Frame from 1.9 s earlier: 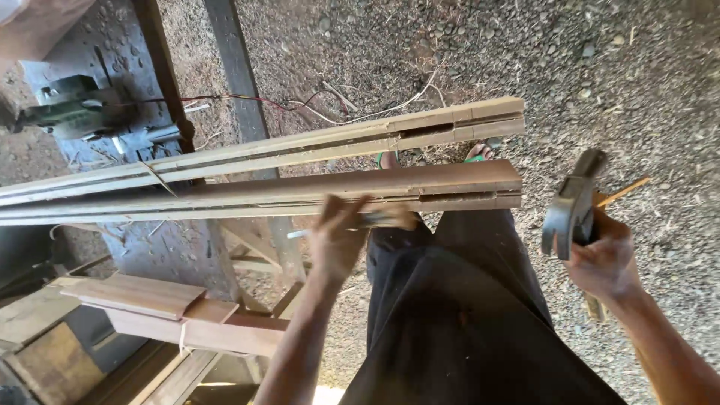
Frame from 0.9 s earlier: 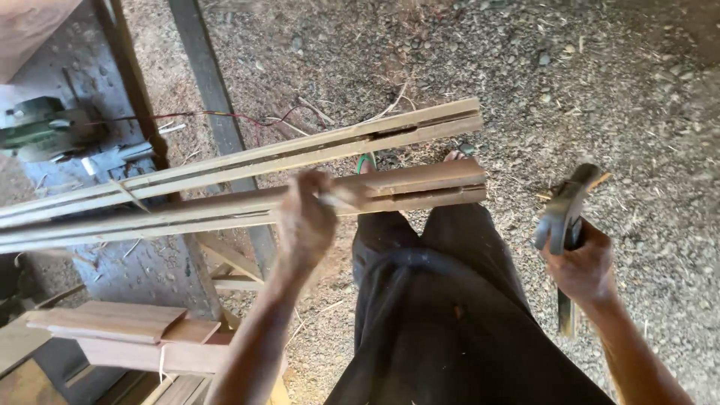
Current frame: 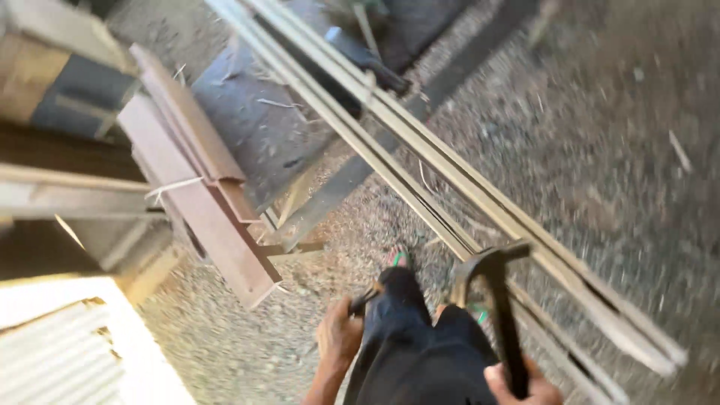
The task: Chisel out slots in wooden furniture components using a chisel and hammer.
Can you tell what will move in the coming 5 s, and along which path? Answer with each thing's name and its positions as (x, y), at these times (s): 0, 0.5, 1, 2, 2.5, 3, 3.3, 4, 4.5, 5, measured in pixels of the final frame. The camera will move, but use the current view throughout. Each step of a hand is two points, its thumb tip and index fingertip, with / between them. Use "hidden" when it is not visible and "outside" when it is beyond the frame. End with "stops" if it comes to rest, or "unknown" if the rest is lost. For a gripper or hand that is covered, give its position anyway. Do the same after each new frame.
claw hammer with dark handle: (502, 315) (249, 138) (297, 194) hidden hidden hidden hidden hidden hidden hidden
steel wood chisel: (358, 305) (332, 336) (485, 376) (602, 380) (588, 350) (562, 329) (576, 334) (548, 303) (507, 266) (522, 285)
left hand: (363, 304)/(354, 307) (320, 326)/(319, 339) (486, 350)/(479, 321) (584, 368)/(626, 381) (580, 346)/(614, 354) (541, 295)/(579, 313) (566, 322)/(601, 337) (541, 297)/(575, 324) (500, 261)/(536, 269) (484, 245)/(509, 262)
right hand: (490, 367)/(502, 359) (284, 168)/(289, 166) (482, 366)/(482, 385) outside (620, 382)/(594, 359) (580, 335)/(559, 324) (607, 362)/(578, 334) (576, 332)/(554, 322) (534, 291)/(518, 283) (514, 266)/(495, 261)

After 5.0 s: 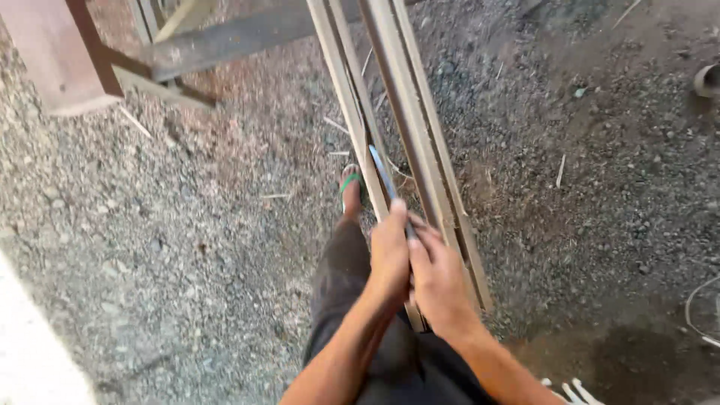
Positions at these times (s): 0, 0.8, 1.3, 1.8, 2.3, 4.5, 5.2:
steel wood chisel: (401, 210) (429, 296) (432, 319) (430, 316) (416, 270) (390, 180) (386, 189)
left hand: (386, 157)/(401, 185) (302, 130)/(312, 145) (431, 322)/(452, 337) (425, 313)/(445, 331) (415, 289)/(431, 303) (387, 170)/(398, 189) (407, 239)/(379, 204)
right hand: (405, 186)/(389, 174) (439, 323)/(423, 310) (445, 356)/(429, 332) (445, 348)/(437, 321) (430, 308)/(417, 285) (408, 222)/(395, 199) (392, 189)/(384, 211)

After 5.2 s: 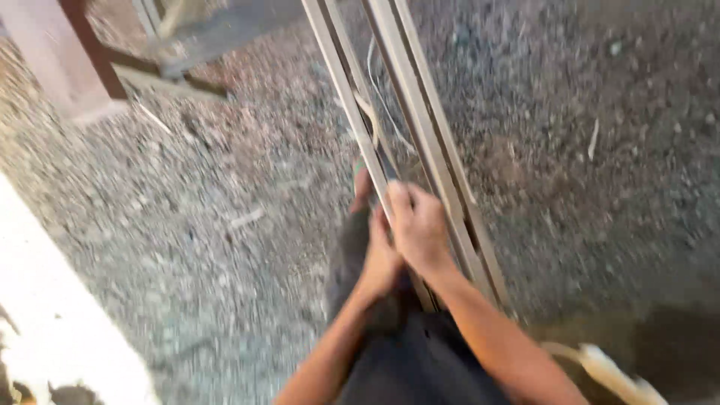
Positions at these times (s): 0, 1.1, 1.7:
steel wood chisel: (393, 186) (437, 296) (432, 277)
left hand: (417, 235)/(387, 200) (432, 271)/(452, 279) (428, 249)/(445, 267)
right hand: (396, 187)/(390, 209) (450, 335)/(434, 336) (439, 303)/(428, 297)

